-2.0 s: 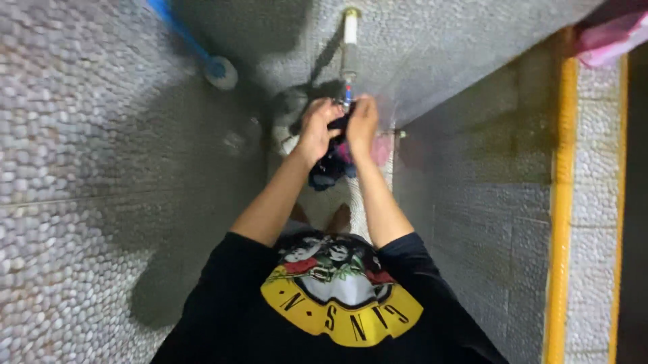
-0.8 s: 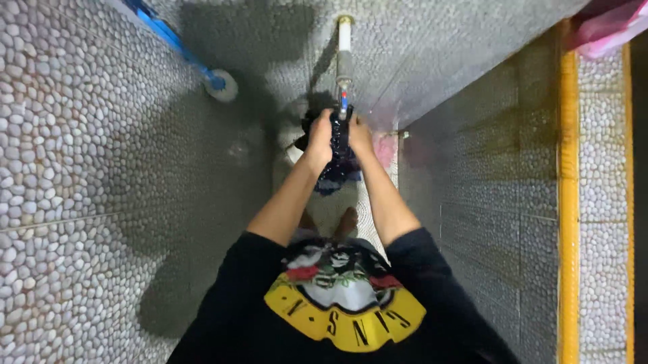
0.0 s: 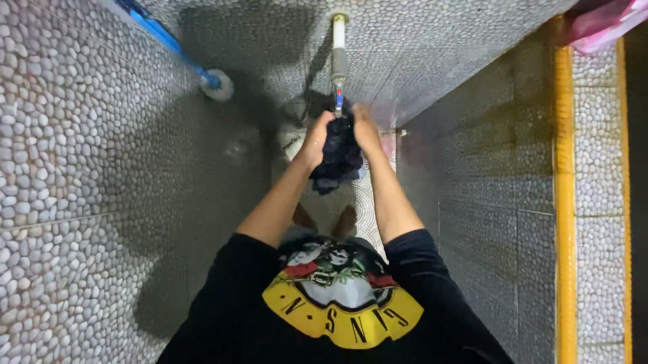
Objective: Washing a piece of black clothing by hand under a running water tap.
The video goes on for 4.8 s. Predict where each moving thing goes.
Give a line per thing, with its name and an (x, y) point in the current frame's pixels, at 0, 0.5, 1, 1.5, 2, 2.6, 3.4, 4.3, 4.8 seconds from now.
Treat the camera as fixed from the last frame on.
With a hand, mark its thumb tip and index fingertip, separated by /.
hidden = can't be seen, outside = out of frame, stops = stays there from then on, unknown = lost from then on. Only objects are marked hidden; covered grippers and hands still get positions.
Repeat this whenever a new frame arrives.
black garment: (339, 145) (316, 142) (329, 129) (333, 134) (314, 122) (320, 123) (333, 144) (334, 159) (353, 159)
left hand: (332, 115)/(339, 121) (311, 122)/(329, 129) (322, 107)/(336, 110) (316, 104)/(332, 106) (317, 101)/(330, 102) (314, 99)/(332, 106) (332, 111)/(329, 120) (326, 144)/(317, 137) (348, 138)/(337, 139)
right hand: (351, 109)/(351, 109) (328, 120)/(326, 125) (333, 109)/(338, 111) (348, 104)/(353, 106) (323, 112)/(323, 114) (325, 106)/(332, 112) (345, 115)/(341, 120) (337, 126)/(340, 127) (369, 136)/(376, 130)

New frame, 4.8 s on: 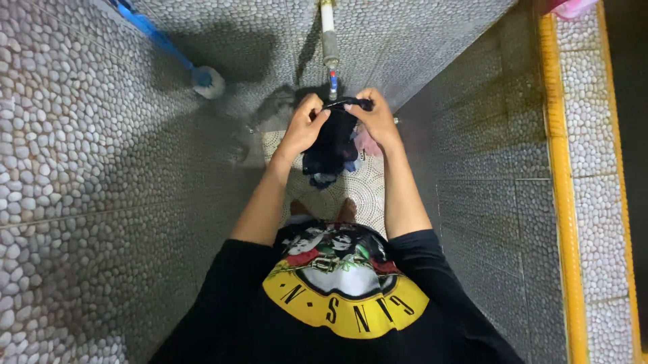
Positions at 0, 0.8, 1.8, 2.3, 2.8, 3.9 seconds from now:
black garment: (334, 131) (342, 141) (319, 124) (312, 128) (324, 121) (322, 123)
left hand: (327, 110)/(316, 111) (332, 120)/(327, 120) (304, 97)/(301, 86) (299, 90)/(314, 96) (305, 73)/(317, 80) (313, 77)/(324, 89)
right hand: (348, 106)/(355, 101) (348, 97)/(339, 93) (334, 91)/(330, 91) (316, 100)/(320, 107) (339, 82)/(332, 92) (335, 95)/(332, 102)

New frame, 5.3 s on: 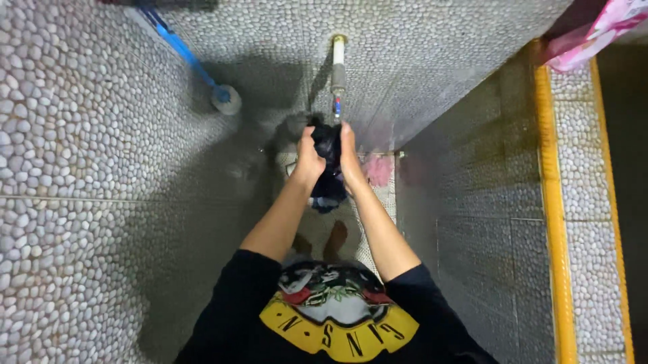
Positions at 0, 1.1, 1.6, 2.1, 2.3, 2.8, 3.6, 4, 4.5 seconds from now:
black garment: (328, 150) (330, 150) (317, 148) (324, 149) (320, 131) (328, 144) (323, 140) (325, 146) (329, 153)
right hand: (341, 127)/(341, 120) (340, 132)/(350, 118) (328, 129)/(330, 133) (330, 130)/(338, 126) (323, 128)/(338, 115) (346, 127)/(344, 130) (338, 119)/(329, 128) (332, 121)/(334, 135) (337, 121)/(334, 124)

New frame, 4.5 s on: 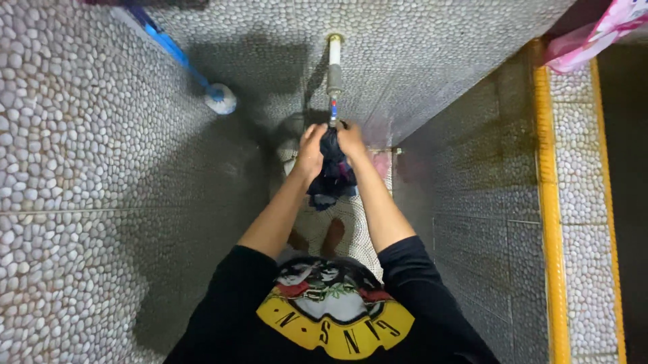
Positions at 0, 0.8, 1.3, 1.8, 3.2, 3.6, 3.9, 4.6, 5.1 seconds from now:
left hand: (324, 127)/(325, 123) (313, 122)/(317, 134) (326, 119)/(329, 121) (318, 125)/(321, 130) (327, 129)/(332, 129) (329, 135)/(321, 133) (327, 135)/(339, 134) (327, 124)/(336, 126) (328, 120)/(326, 125)
right hand: (339, 120)/(337, 123) (340, 130)/(335, 135) (336, 139)/(330, 130) (342, 130)/(336, 134) (345, 123)/(346, 138) (341, 130)/(338, 128) (343, 127)/(338, 121) (339, 128)/(340, 133) (348, 129)/(345, 127)

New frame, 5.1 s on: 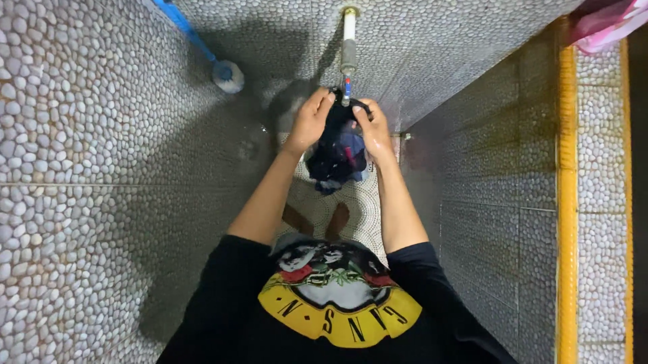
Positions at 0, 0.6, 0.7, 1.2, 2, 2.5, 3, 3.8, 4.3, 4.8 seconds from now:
black garment: (337, 131) (339, 153) (329, 149) (333, 143) (334, 144) (335, 147) (336, 145) (336, 130) stops
left hand: (333, 100)/(331, 105) (344, 103)/(350, 111) (335, 93)/(344, 101) (339, 93)/(342, 99) (336, 103)/(333, 97) (347, 107)/(342, 109) (317, 116)/(325, 122) (329, 109)/(335, 116) (323, 118)/(333, 120) (321, 105)/(333, 109)
right hand: (354, 109)/(351, 108) (345, 114)/(345, 117) (342, 115)/(342, 120) (341, 111)/(346, 104) (349, 107)/(347, 109) (352, 109)/(350, 110) (361, 107)/(346, 114) (351, 109)/(341, 116) (348, 104)/(341, 116) (346, 117)/(343, 104)

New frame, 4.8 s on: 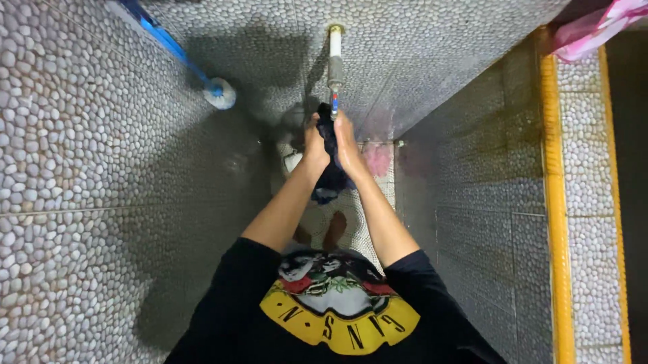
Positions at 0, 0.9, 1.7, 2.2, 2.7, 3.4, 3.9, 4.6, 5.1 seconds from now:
black garment: (327, 136) (331, 135) (328, 121) (334, 146) (342, 152) (326, 150) (335, 150) (369, 147) (355, 160)
left hand: (315, 114)/(328, 117) (317, 107)/(331, 111) (317, 103)/(330, 109) (329, 133)/(328, 121) (330, 119)/(325, 122) (317, 117)/(315, 121) (311, 125)/(322, 140) (357, 124)/(380, 141) (341, 134)/(369, 141)
right hand: (340, 125)/(337, 112) (348, 113)/(347, 119) (338, 113)/(346, 112) (348, 108)/(342, 122) (384, 141)/(381, 130) (352, 128)/(352, 130) (342, 120)/(343, 129) (421, 113)/(409, 113) (388, 140)/(366, 128)

